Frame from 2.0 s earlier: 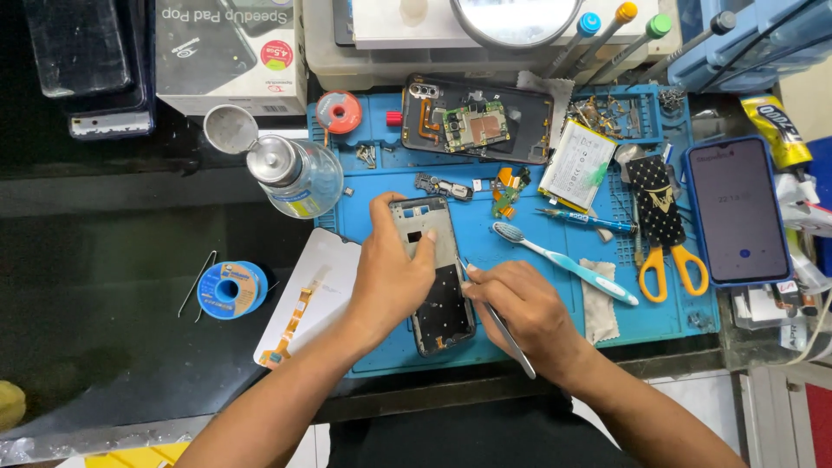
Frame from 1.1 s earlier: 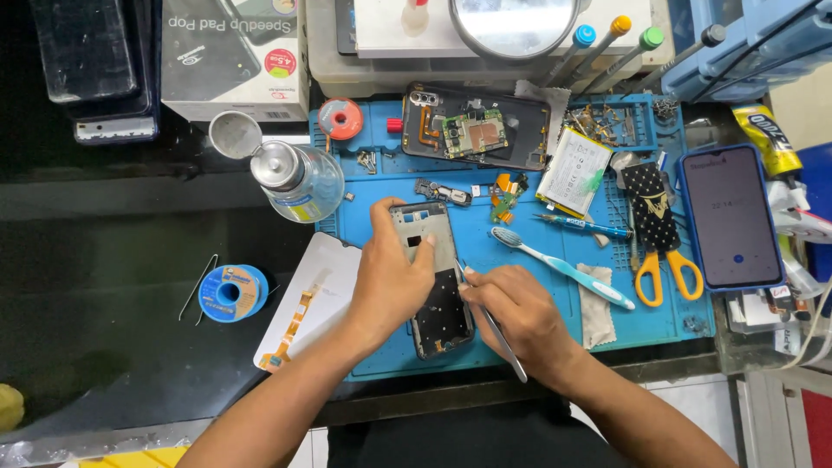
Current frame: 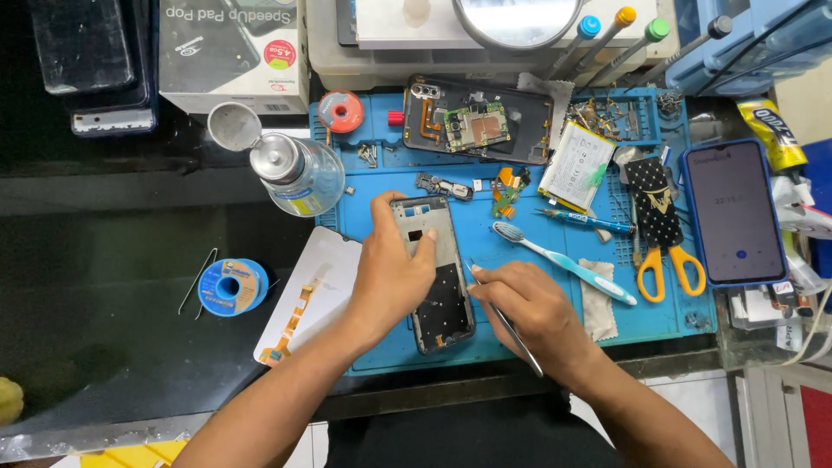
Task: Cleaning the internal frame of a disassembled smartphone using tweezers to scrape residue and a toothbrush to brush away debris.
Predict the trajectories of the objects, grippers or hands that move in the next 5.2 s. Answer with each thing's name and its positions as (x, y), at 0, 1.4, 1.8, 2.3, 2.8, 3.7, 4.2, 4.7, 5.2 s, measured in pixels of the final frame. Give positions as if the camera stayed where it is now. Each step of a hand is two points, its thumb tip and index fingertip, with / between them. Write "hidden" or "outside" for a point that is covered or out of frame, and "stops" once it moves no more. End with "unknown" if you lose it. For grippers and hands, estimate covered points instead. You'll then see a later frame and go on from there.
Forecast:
metal tweezers: (507, 326) (503, 339) (504, 331) (499, 303) (502, 312) (511, 334) (508, 330) (494, 287) (489, 262)
right hand: (475, 286)/(472, 294) (472, 299)/(475, 298) (468, 288)/(473, 297) (461, 261)/(464, 270) (469, 274)/(469, 282) (478, 303)/(478, 302) (471, 290)/(470, 297) (458, 248)/(460, 261) (455, 226)/(461, 240)

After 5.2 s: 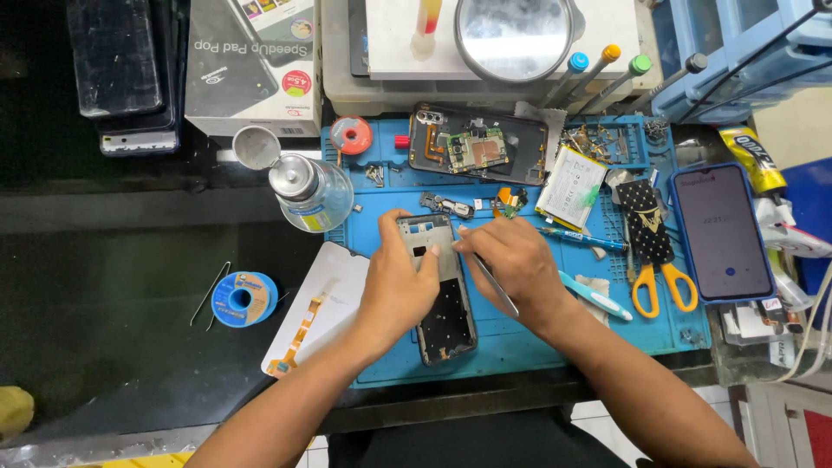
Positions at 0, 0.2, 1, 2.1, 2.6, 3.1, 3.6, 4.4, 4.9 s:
metal tweezers: (489, 276) (492, 293) (486, 273) (487, 292) (510, 324) (508, 342) (510, 337) (489, 289) (494, 304)
right hand: (457, 242)/(462, 255) (461, 257)/(465, 272) (457, 237)/(462, 252) (464, 253)/(462, 266) (475, 289)/(476, 297) (475, 306)/(475, 314) (475, 306)/(476, 312) (460, 256)/(461, 265) (465, 269)/(462, 278)

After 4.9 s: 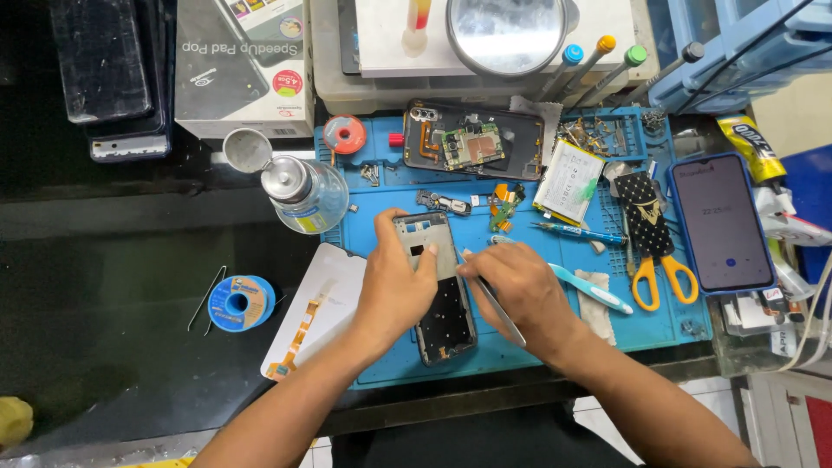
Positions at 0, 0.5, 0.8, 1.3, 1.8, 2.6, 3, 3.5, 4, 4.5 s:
metal tweezers: (494, 302) (507, 346) (502, 339) (504, 335) (508, 353) (514, 389) (509, 385) (505, 374) (502, 351) (502, 327)
right hand: (463, 267)/(461, 277) (477, 313)/(476, 312) (474, 305)/(470, 302) (473, 299)/(472, 302) (476, 314)/(476, 322) (484, 352)/(484, 346) (482, 344)/(482, 340) (477, 333)/(479, 334) (472, 307)/(469, 316) (469, 289)/(466, 295)

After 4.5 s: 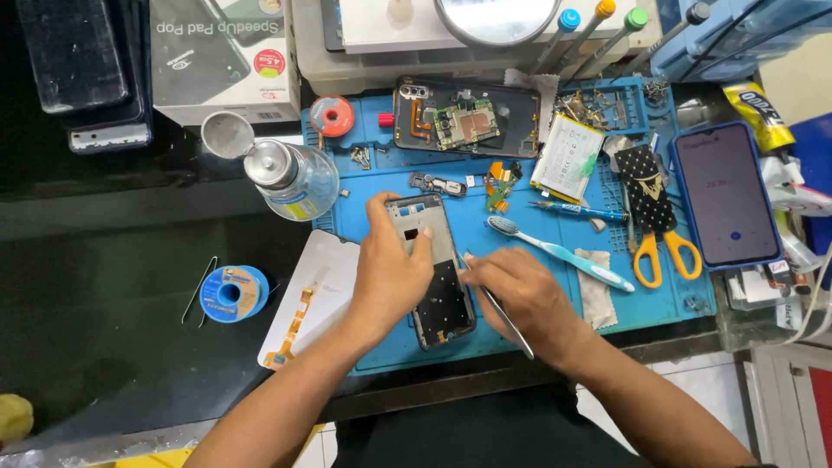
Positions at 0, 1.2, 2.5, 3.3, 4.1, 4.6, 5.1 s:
metal tweezers: (499, 311) (510, 331) (500, 335) (498, 327) (506, 323) (500, 318) (510, 310)
left hand: (424, 236)/(398, 201) (426, 238)/(399, 203) (425, 239)/(398, 204) (424, 237)/(397, 202) (432, 238)/(402, 201) (432, 227)/(406, 192) (435, 226)/(402, 182)
right hand: (465, 274)/(462, 280) (472, 295)/(470, 302) (471, 293)/(466, 302) (468, 286)/(460, 292) (467, 284)/(471, 299) (473, 289)/(467, 286) (475, 285)/(470, 281)

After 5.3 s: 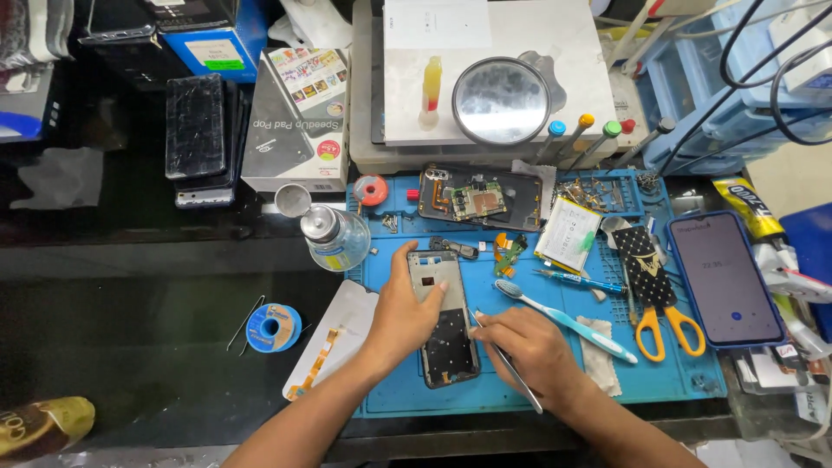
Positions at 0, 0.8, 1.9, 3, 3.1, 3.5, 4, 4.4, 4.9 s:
smartphone internal frame: (443, 317) (444, 303) (428, 312) (436, 300) stops
metal tweezers: (508, 364) (510, 352) (482, 294) (668, 378) (660, 369) (552, 325) (550, 313) (526, 329) (516, 334)
left hand: (444, 283)/(418, 243) (442, 279)/(405, 235) (420, 279)/(395, 238) (434, 279)/(396, 231) (435, 279)/(395, 230) (436, 279)/(393, 229) (439, 281)/(395, 231) (440, 281)/(397, 232) (439, 285)/(402, 238)
right hand: (480, 340)/(475, 335) (478, 317)/(475, 324) (478, 251)/(482, 246) (611, 344)/(555, 356) (601, 347)/(564, 360) (494, 309)/(492, 300) (495, 301)/(493, 293) (482, 304)/(479, 306) (477, 306)/(476, 311)

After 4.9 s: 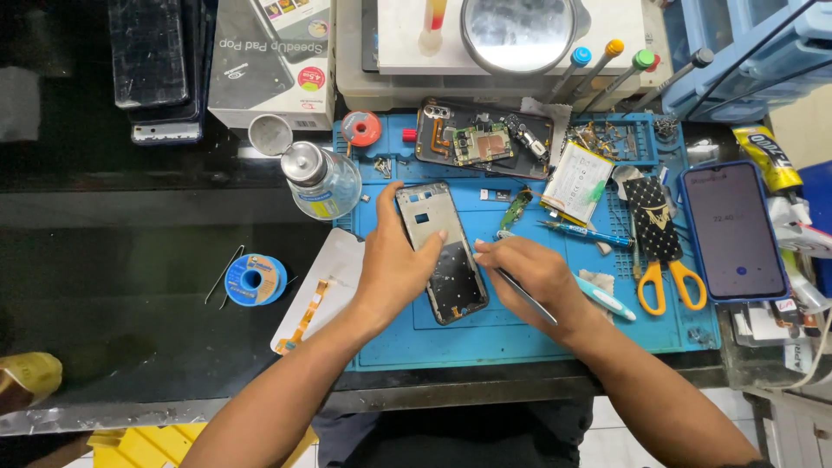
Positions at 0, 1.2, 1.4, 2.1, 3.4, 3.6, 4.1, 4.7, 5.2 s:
metal tweezers: (520, 289) (526, 296) (523, 299) (536, 302) (526, 311) (526, 305) (523, 307) (520, 296) (509, 299)
right hand: (479, 259)/(478, 265) (479, 264)/(481, 271) (479, 265)/(482, 273) (487, 276)/(489, 278) (487, 276)/(490, 286) (484, 272)/(488, 280) (483, 272)/(486, 282) (481, 264)/(480, 272) (476, 262)/(475, 272)

